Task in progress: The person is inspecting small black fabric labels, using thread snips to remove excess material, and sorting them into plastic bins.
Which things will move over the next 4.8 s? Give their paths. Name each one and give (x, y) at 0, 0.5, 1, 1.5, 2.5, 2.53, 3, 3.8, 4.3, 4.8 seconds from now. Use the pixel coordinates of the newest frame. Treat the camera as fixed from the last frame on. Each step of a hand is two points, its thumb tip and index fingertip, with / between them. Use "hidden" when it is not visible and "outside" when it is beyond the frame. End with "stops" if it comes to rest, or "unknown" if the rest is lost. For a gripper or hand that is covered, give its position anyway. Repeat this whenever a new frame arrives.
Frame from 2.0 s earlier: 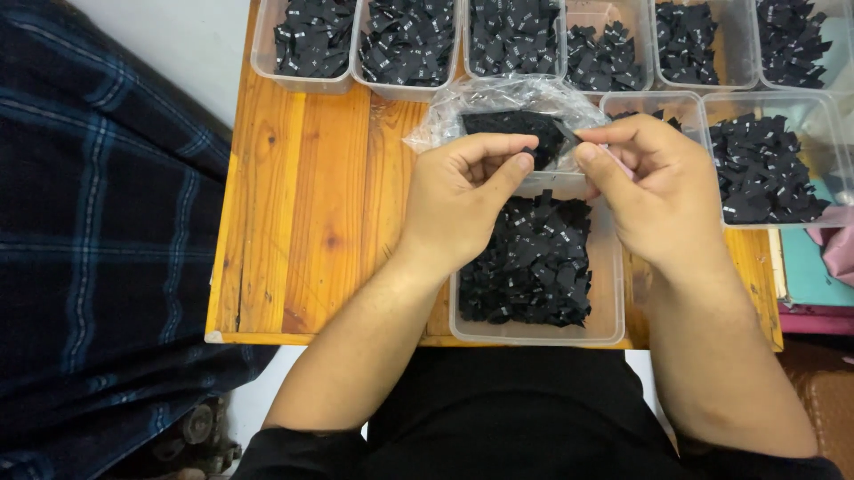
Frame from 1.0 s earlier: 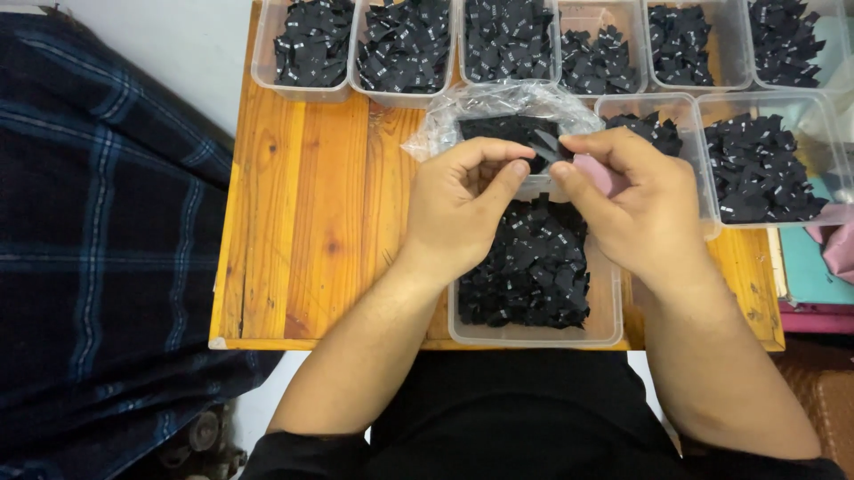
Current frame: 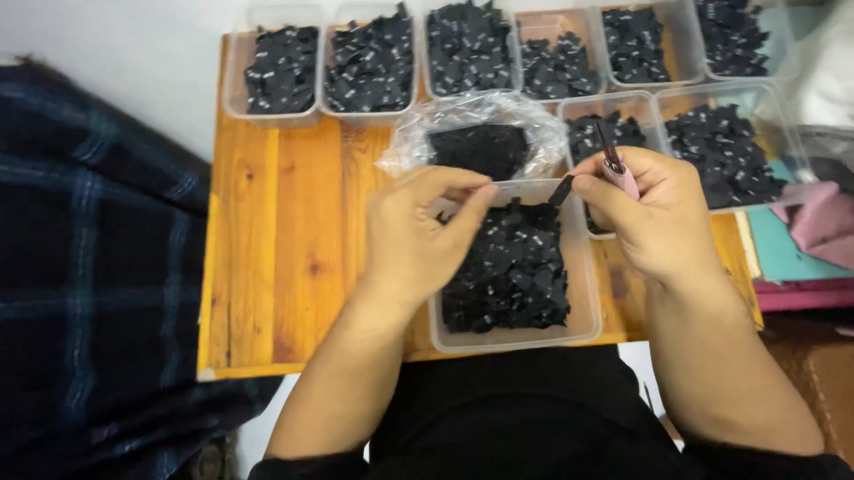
pink-handled thread snips: (615, 167) (767, 152) (729, 176) (755, 199) (728, 225) (730, 225) (712, 235) (704, 241) (680, 245) (617, 244)
left hand: (480, 189)/(477, 184) (457, 192)/(471, 181) (471, 211)/(501, 205) (449, 208)/(475, 204) (457, 250)/(466, 262) (458, 251)/(467, 264) (491, 276)/(492, 254) (516, 213)/(535, 236) (538, 208)/(540, 224) (544, 236)/(544, 244)
right hand: (581, 178)/(583, 183) (738, 158)/(737, 172) (700, 168)/(678, 169) (702, 189)/(684, 174) (668, 208)/(658, 194) (669, 209)/(658, 195) (653, 220)/(643, 205) (650, 222)/(641, 212) (631, 232)/(621, 222) (570, 244)/(562, 228)

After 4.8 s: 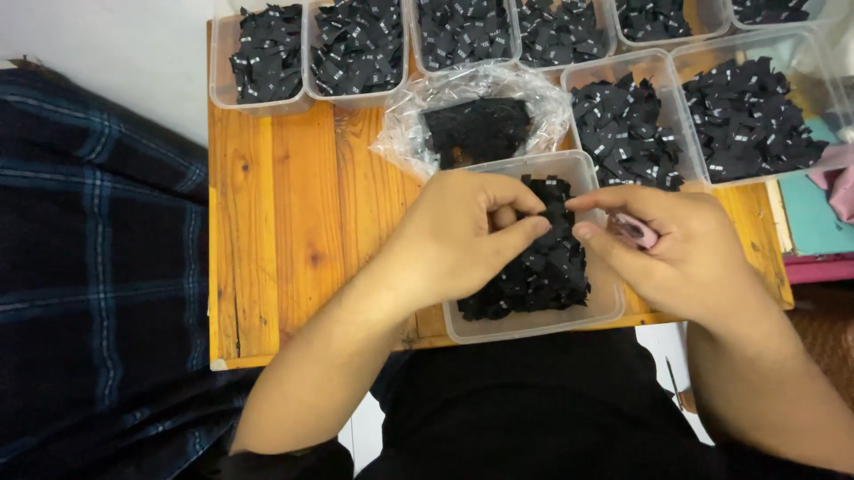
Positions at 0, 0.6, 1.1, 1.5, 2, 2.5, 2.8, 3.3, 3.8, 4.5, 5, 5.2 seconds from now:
pink-handled thread snips: (634, 229) (627, 232) (637, 215) (639, 209) (636, 200) (626, 188) (611, 210) (581, 237) (582, 244) stops
small black fabric label: (550, 216) (556, 230) (559, 226) (563, 233) (556, 228) (553, 206) (532, 198) (540, 213) (544, 221) stops
left hand: (550, 225)/(551, 233) (554, 241)/(544, 255) (561, 253)/(554, 226) (552, 246)/(546, 248) (549, 241)/(542, 229) (547, 216)/(545, 217) (527, 206)/(529, 193) (534, 221)/(539, 213) (541, 231)/(546, 228) stops
right hand: (582, 230)/(574, 213) (567, 234)/(568, 227) (573, 231)/(570, 218) (576, 228)/(571, 222) (576, 211)/(573, 205) (568, 199)/(561, 194) (621, 198)/(568, 205) (584, 245)/(565, 238) (582, 251)/(565, 240) stops

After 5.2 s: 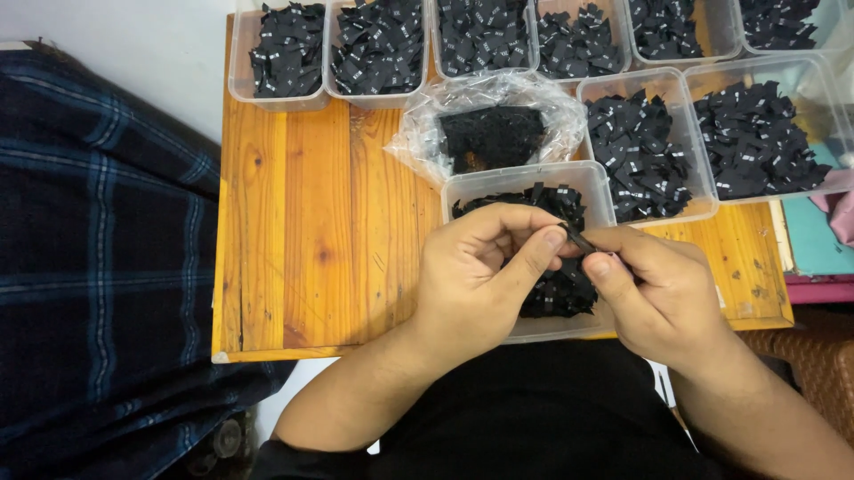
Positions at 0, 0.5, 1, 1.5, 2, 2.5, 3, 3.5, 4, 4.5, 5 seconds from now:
pink-handled thread snips: (595, 252) (596, 252) (598, 252) (601, 255) (601, 254) (604, 252) (602, 253) (549, 166) (563, 163) (577, 159) (592, 155)
small black fabric label: (563, 225) (563, 226) (562, 226) (568, 234) (567, 234) (567, 231) (566, 233) (532, 152) (518, 131) (515, 121) (533, 170)
left hand: (558, 236)/(562, 232) (558, 239)/(563, 235) (556, 236)/(560, 229) (564, 241)/(568, 236) (561, 240)/(566, 235) (558, 240)/(562, 230) (560, 238)/(564, 233) (525, 153)/(535, 156) (510, 125)/(516, 136) (507, 129)/(515, 122) (531, 184)/(533, 127)
right hand: (594, 259)/(578, 245) (592, 260)/(575, 245) (592, 261)/(577, 242) (594, 263)/(580, 245) (591, 261)/(577, 243) (594, 259)/(579, 243) (589, 258)/(575, 241) (556, 168)/(540, 179) (536, 137)/(530, 174) (559, 125)/(542, 158) (547, 167)/(548, 164)

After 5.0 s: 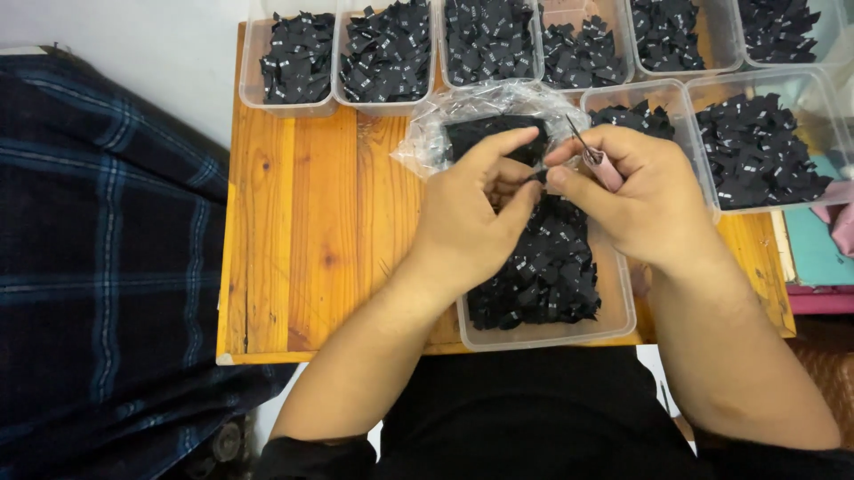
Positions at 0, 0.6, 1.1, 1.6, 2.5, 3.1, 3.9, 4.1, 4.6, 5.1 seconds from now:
pink-handled thread snips: (598, 163) (589, 187) (605, 179) (605, 158) (610, 154) (575, 180) (563, 191) stops
left hand: (538, 190)/(540, 134) (541, 186)/(526, 126) (548, 196)/(530, 130) (540, 184)/(543, 173) (545, 189)/(546, 165) (525, 170)/(527, 166) (528, 175)/(532, 173) stops
right hand: (554, 174)/(554, 171) (551, 198)/(553, 198) (560, 185)/(560, 189) (564, 176)/(561, 173) (561, 164)/(563, 171) (577, 190)/(551, 192) (562, 200)/(549, 195) stops

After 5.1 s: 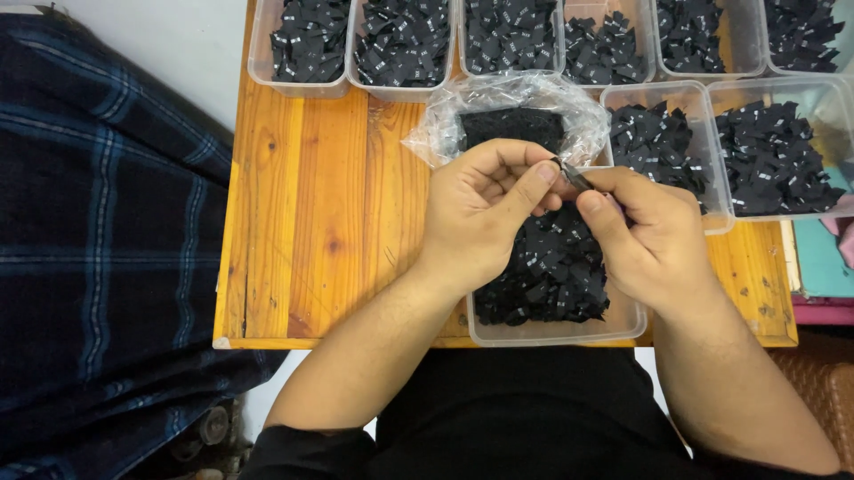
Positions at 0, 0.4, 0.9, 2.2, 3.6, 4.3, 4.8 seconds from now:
pink-handled thread snips: (588, 188) (589, 188) (589, 187) (587, 187) (586, 186) (592, 178) (615, 162)
right hand: (586, 195)/(567, 186) (585, 196)/(569, 186) (585, 194)/(570, 190) (584, 195)/(569, 190) (583, 192)/(565, 189) (588, 189)/(576, 175) (571, 165)/(576, 168)

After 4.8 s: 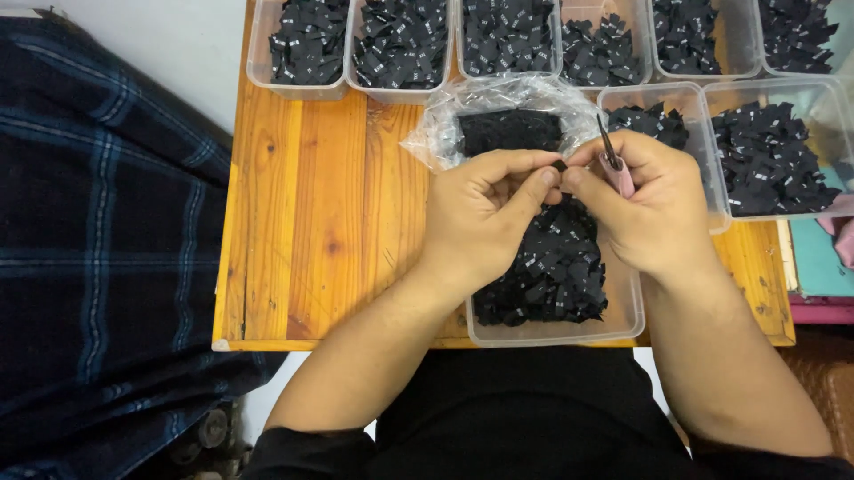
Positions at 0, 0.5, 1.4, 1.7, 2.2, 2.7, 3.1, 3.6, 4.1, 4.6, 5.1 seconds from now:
pink-handled thread snips: (614, 163) (612, 157) outside outside (708, 73) (606, 40) (703, 158) (720, 182) (693, 191) (683, 203) (665, 206)
left hand: (554, 175)/(559, 160) (552, 179)/(555, 148) (590, 201)/(571, 224) (578, 196)/(583, 186) (580, 238)/(592, 234) (526, 193)/(539, 192) (509, 223)/(526, 237) (515, 224)/(540, 235) (538, 222)/(526, 234) (533, 214)/(532, 229) (549, 197)/(549, 209)
right hand: (570, 165)/(576, 168) (565, 167)/(567, 167) (829, 156)/(824, 167) (820, 155)/(823, 161) (659, 69)/(660, 82) (585, 49)/(579, 63) (651, 152)/(634, 154) (657, 175)/(644, 172) (634, 185)/(625, 179) (627, 195)/(613, 198) (610, 206)/(600, 198)

